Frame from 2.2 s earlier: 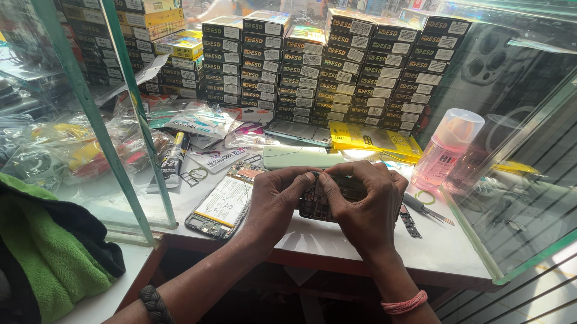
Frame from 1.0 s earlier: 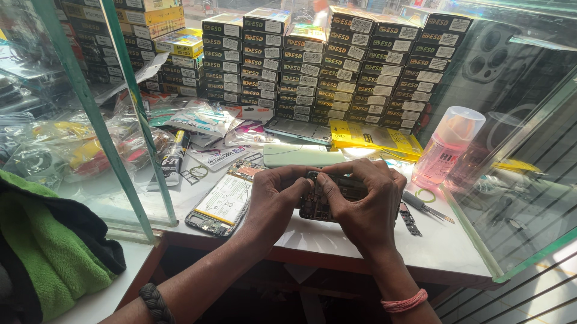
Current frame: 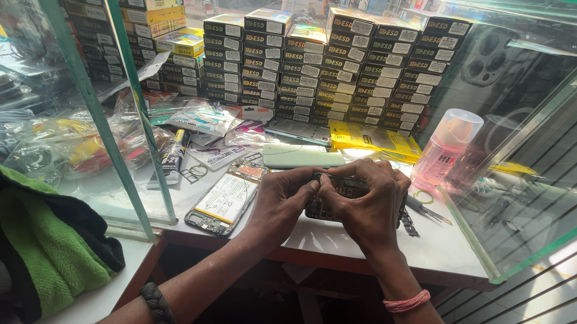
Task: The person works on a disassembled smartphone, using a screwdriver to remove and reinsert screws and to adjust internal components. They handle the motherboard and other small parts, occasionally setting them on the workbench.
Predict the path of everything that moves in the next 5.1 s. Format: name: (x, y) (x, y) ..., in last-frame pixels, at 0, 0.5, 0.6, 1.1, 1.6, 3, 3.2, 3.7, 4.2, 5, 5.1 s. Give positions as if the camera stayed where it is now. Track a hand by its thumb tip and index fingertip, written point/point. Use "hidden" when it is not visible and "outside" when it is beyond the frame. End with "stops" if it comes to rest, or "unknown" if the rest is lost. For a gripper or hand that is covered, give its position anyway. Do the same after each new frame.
opened smartphone with copper flex cable: (346, 197) (346, 198) (346, 198) (344, 202) (344, 202) (334, 199) (337, 199) (339, 202) (339, 202) (355, 186) (362, 188)
left hand: (317, 183)/(328, 175) (315, 184)/(326, 176) (314, 183)/(325, 177) (315, 181)/(323, 181) (314, 184)/(320, 180) (308, 177)/(312, 179) (308, 178)/(311, 176) (319, 196)/(313, 175) (326, 199)/(314, 170) (307, 178)/(321, 160) (319, 183)/(321, 160)
right hand: (319, 182)/(330, 175) (327, 179)/(328, 173) (329, 182)/(329, 173) (326, 187)/(327, 177) (327, 189)/(327, 174) (338, 219)/(340, 163) (345, 227)/(347, 168) (344, 232)/(347, 177) (343, 235)/(348, 177) (378, 200)/(361, 197) (395, 195)/(359, 205)

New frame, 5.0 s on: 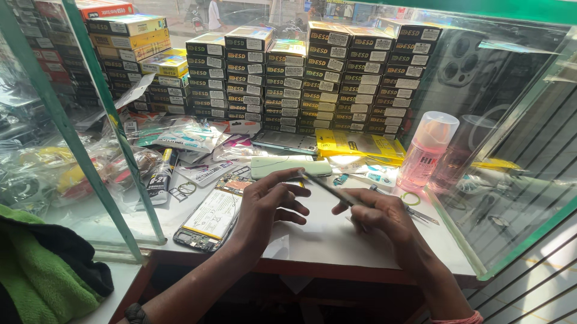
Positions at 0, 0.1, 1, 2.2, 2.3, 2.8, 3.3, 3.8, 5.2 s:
opened smartphone with copper flex cable: (335, 193) (343, 195) (303, 186) (303, 190) (303, 190) (290, 174) (277, 167) (317, 203) (319, 199)
thin flat metal pry blade: hidden hidden (357, 232) (349, 229) (347, 232) (339, 268) (356, 211) hidden hidden
left hand: (288, 189)/(302, 171) (300, 193)/(302, 170) (295, 183)/(303, 191) (283, 189)/(298, 195) (286, 189)/(300, 196) (265, 171)/(290, 179) (259, 172)/(276, 176) (303, 207)/(302, 192) (306, 202)/(306, 185)
right hand: (357, 206)/(343, 204) (373, 200)/(342, 211) (369, 214)/(374, 210) (358, 230)/(364, 225) (359, 238)/(362, 234) (351, 280)/(344, 268) (359, 223)/(355, 207) (348, 214)/(343, 196) (315, 225)/(307, 211)

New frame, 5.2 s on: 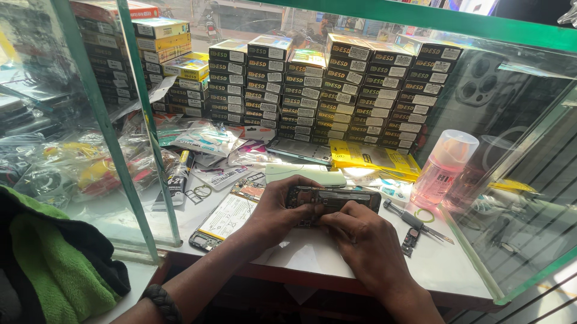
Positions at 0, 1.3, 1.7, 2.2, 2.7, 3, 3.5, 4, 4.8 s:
right hand: (328, 232)/(321, 218) (337, 228)/(321, 220) (348, 232)/(327, 223) (362, 235)/(342, 225) (381, 233)/(363, 227) (378, 236)/(355, 225) (386, 224)/(381, 199) (326, 228)/(323, 216) (350, 221)/(354, 217)

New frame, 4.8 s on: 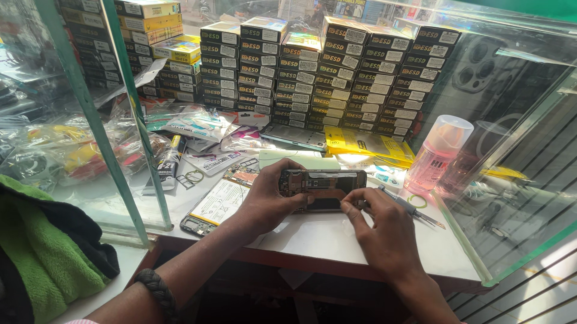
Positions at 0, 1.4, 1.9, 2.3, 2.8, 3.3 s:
opened smartphone with copper flex cable: (323, 190) (323, 192) (322, 190) (325, 195) (318, 202) (315, 196)
left hand: (313, 200)/(305, 176) (314, 202)/(305, 178) (314, 201)/(305, 178) (313, 194)/(306, 180) (315, 182)/(306, 180) (309, 187)/(300, 165)
right hand: (345, 207)/(348, 203) (346, 269)/(357, 271) (400, 217)/(363, 224) (380, 197)/(371, 201) (339, 198)/(335, 192) (337, 191)/(333, 189)

